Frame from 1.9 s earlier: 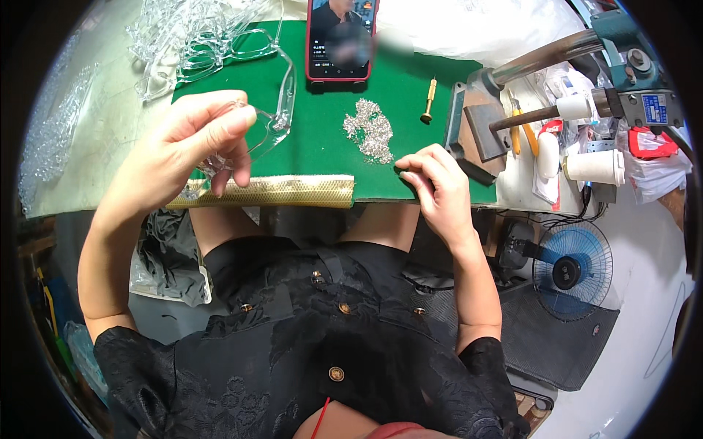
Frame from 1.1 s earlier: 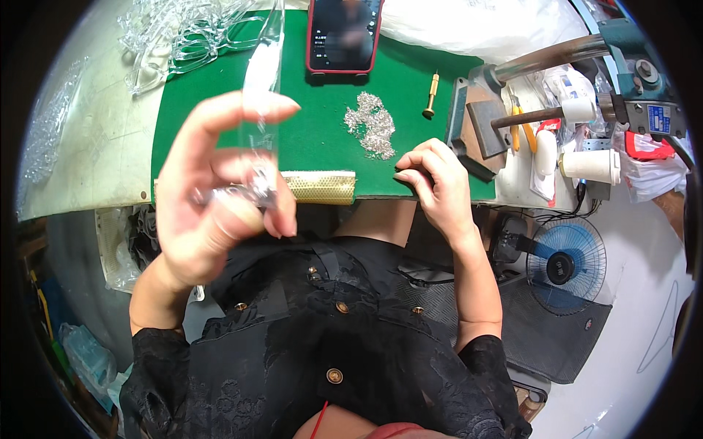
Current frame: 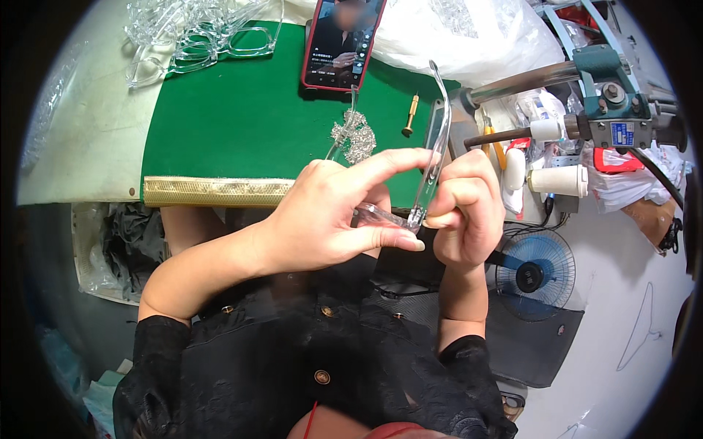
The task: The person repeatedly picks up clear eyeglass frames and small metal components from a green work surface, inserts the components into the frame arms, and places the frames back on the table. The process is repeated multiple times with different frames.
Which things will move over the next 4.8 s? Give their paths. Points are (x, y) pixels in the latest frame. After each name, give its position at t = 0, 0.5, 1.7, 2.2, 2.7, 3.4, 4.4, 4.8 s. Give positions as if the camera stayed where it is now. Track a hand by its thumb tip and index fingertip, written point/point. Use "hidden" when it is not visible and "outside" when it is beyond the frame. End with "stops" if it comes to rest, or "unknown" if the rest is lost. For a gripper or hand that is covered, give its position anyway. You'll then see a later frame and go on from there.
clear eyeglass frame: (401, 209) (397, 211) (408, 204) (491, 153) (537, 139) (530, 131) (177, 159) (206, 163)
press lever with red knob: (661, 181) (661, 181) (661, 181) (661, 181) (661, 181) (642, 225) (659, 174) (659, 174)
left hand: (402, 242)/(420, 155) (405, 241)/(427, 158) (410, 231)/(433, 151) (479, 179)/(491, 141) (513, 154)/(517, 149) (520, 148)/(521, 145) (126, 139)/(170, 70) (242, 187)/(223, 75)
right hand: (415, 211)/(430, 200) (415, 216)/(430, 200) (437, 205)/(448, 184) (514, 170)/(504, 147) (549, 147)/(539, 147) (638, 218)/(647, 219) (390, 186)/(390, 177) (377, 181)/(386, 174)

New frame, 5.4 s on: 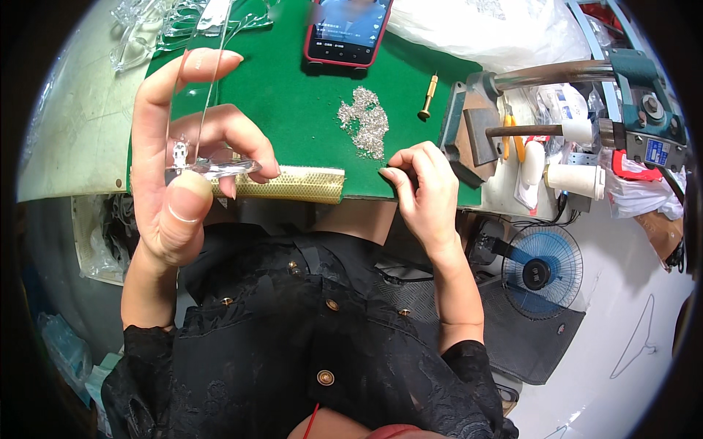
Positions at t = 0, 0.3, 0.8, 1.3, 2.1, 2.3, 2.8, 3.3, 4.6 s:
clear eyeglass frame: (207, 162) (225, 176) (429, 223) (441, 219) stops
left hand: (193, 188)/(215, 54) (194, 198)/(207, 52) (432, 272)/(448, 152) (443, 267)/(457, 153) (453, 268)/(459, 152) (454, 266)/(457, 154) (449, 257)/(453, 149) (450, 255)/(450, 146) (457, 263)/(456, 141)
right hand: (391, 168)/(400, 165) (394, 167)/(402, 165) (443, 213)/(459, 206) (440, 220)/(465, 208) (448, 210)/(468, 199) (450, 210)/(468, 200) (440, 210)/(463, 196) (437, 214)/(460, 196) (446, 214)/(466, 204)

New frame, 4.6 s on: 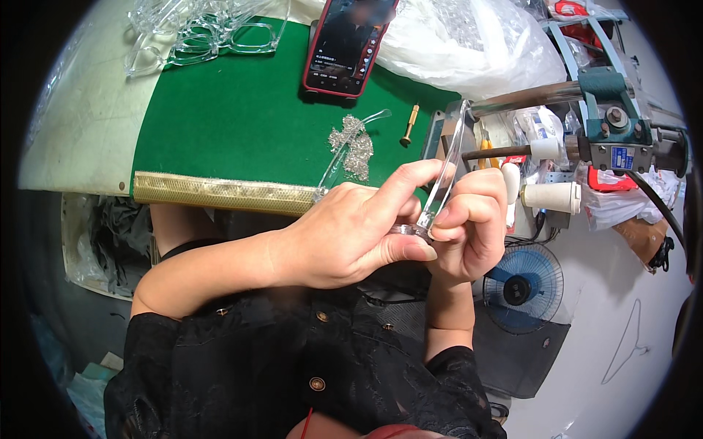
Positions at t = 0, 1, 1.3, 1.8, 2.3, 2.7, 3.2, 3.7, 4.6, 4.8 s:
clear eyeglass frame: (417, 223) (489, 192) (524, 180) (545, 164) (540, 156) (289, 131) (82, 105) stops
clear eyeglass frame: hidden hidden hidden hidden hidden hidden hidden (213, 25) (279, 188) (278, 190)
press lever with red knob: (659, 205) (659, 205) (659, 205) (659, 205) (635, 251) (638, 238) (643, 219) (647, 193) stops
left hand: (432, 262)/(430, 161) (474, 210)/(485, 161) (486, 186)/(477, 174) (510, 170)/(498, 162) (515, 169)/(501, 164) (295, 133)/(307, 126) (100, 118)/(99, 119) (209, 5)/(195, 21) (301, 257)/(293, 119) (296, 261)/(295, 125)
right hand: (421, 221)/(438, 213) (495, 203)/(485, 178) (529, 179)/(525, 165) (556, 164)/(558, 160) (630, 242)/(646, 235) (509, 202)/(528, 191) (452, 194)/(459, 188) (373, 212)/(369, 182) (379, 191)/(385, 184) (379, 190)/(385, 184)

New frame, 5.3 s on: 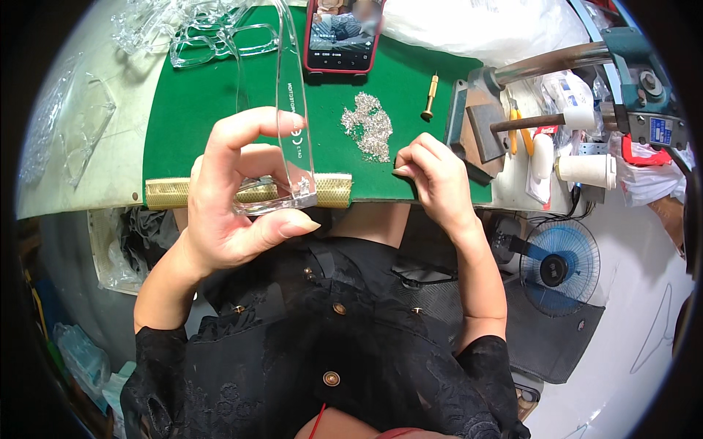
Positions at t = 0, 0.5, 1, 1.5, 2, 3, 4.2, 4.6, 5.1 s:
clear eyeglass frame: (277, 184) (318, 197) (428, 205) (431, 201) (431, 201) (416, 179) (429, 197) (428, 201) (434, 202)
left hand: (308, 234)/(271, 108) (354, 255)/(336, 108) (431, 234)/(455, 149) (435, 231)/(456, 145) (437, 231)/(457, 146) (423, 216)/(436, 105) (429, 231)/(447, 139) (426, 229)/(446, 137) (435, 235)/(454, 143)
right hand: (399, 168)/(406, 162) (407, 165)/(415, 167) (449, 210)/(464, 195) (447, 207)/(463, 193) (458, 201)/(466, 192) (463, 167)/(467, 158) (458, 205)/(467, 189) (457, 201)/(465, 192) (465, 196)/(470, 191)

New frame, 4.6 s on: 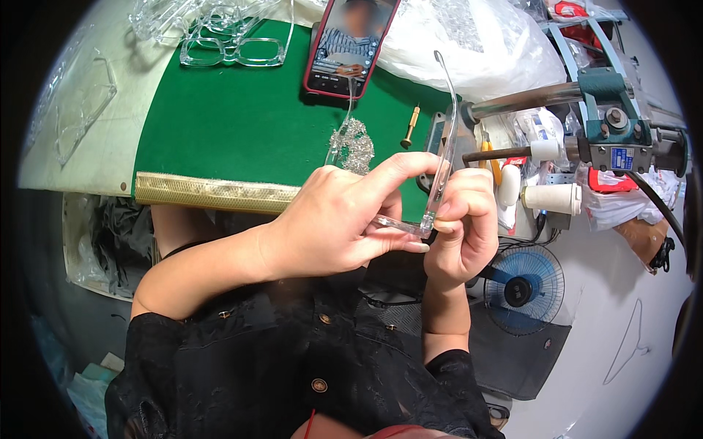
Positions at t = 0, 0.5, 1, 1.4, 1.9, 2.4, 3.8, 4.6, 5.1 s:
clear eyeglass frame: (406, 217) (411, 218) (422, 216) (421, 216) (425, 215) (425, 213) (430, 205) stops
left hand: (402, 242)/(426, 163) (411, 246)/(432, 169) (417, 240)/(439, 164) (418, 236)/(440, 159) (425, 237)/(442, 161) (428, 238)/(444, 162) (434, 234)/(448, 156) stops
right hand: (434, 215)/(439, 210) (440, 213)/(444, 209) (446, 212)/(453, 209) (454, 209)/(451, 208) (450, 208)/(456, 208) (452, 208)/(456, 206) (458, 241)/(471, 196) (440, 270)/(458, 187) (441, 269)/(459, 187)

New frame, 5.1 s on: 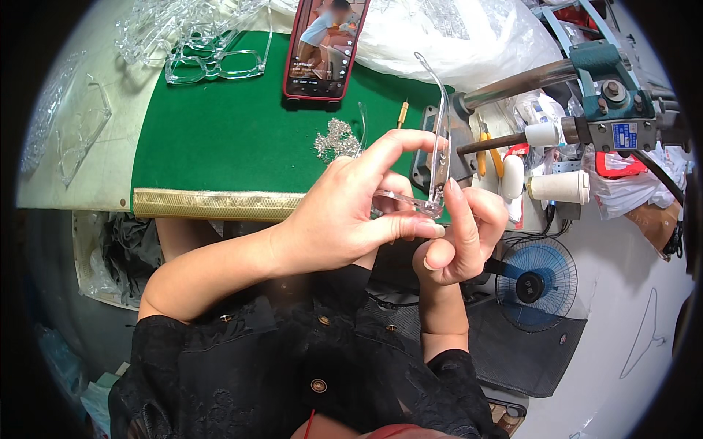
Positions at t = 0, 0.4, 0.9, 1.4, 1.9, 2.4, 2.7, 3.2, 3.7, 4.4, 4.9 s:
clear eyeglass frame: (412, 200) (410, 197) (468, 176) (524, 159) (532, 150) (532, 140) (529, 136) (432, 160) (104, 186) (223, 171) (215, 169)
press lever with red knob: (663, 178) (663, 178) (663, 178) (663, 178) (663, 178) (663, 178) (627, 225) (657, 171) stops
left hand: (423, 232)/(431, 147) (424, 229)/(430, 146) (461, 199)/(476, 149) (504, 174)/(511, 166) (508, 163)/(517, 158) (508, 156)/(513, 152) (514, 158)/(519, 155) (387, 199)/(446, 151) (70, 144)/(84, 108) (220, 196)/(227, 92) (205, 203)/(211, 96)
right hand: (424, 270)/(443, 181) (429, 256)/(447, 172) (488, 194)/(489, 155) (549, 169)/(540, 137) (551, 159)/(542, 147) (609, 178)/(608, 162) (648, 249)/(655, 228) (500, 191)/(520, 164) (364, 226)/(375, 185) (375, 189)/(380, 183) (372, 187)/(380, 185)

